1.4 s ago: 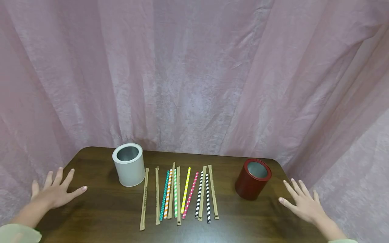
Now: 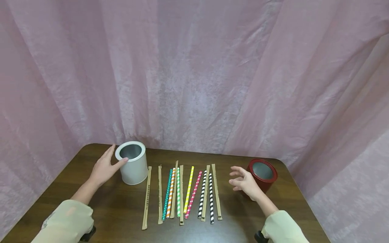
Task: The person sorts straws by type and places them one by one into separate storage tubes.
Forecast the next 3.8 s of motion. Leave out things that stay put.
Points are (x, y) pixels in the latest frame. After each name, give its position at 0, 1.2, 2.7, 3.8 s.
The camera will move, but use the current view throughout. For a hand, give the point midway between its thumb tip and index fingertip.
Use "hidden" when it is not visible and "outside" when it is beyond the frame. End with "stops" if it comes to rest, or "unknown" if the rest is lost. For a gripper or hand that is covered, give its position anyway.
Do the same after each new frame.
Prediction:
brown paper-wrapped straw: (216, 192) (216, 192) (217, 179) (185, 133)
right hand: (228, 174) (214, 178) (214, 167) (190, 125)

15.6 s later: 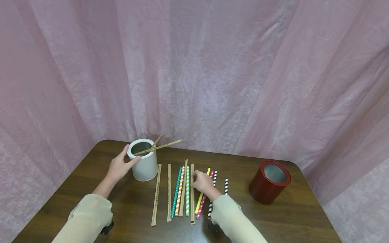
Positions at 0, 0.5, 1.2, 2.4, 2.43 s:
brown paper-wrapped straw: (192, 194) (195, 193) (195, 187) (185, 148) (184, 148)
right hand: (190, 179) (193, 181) (191, 175) (188, 143) (188, 143)

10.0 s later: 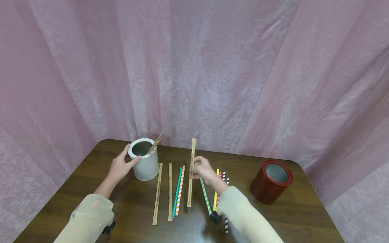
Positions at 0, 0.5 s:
brown paper-wrapped straw: (191, 173) (187, 157)
right hand: (189, 166) (185, 153)

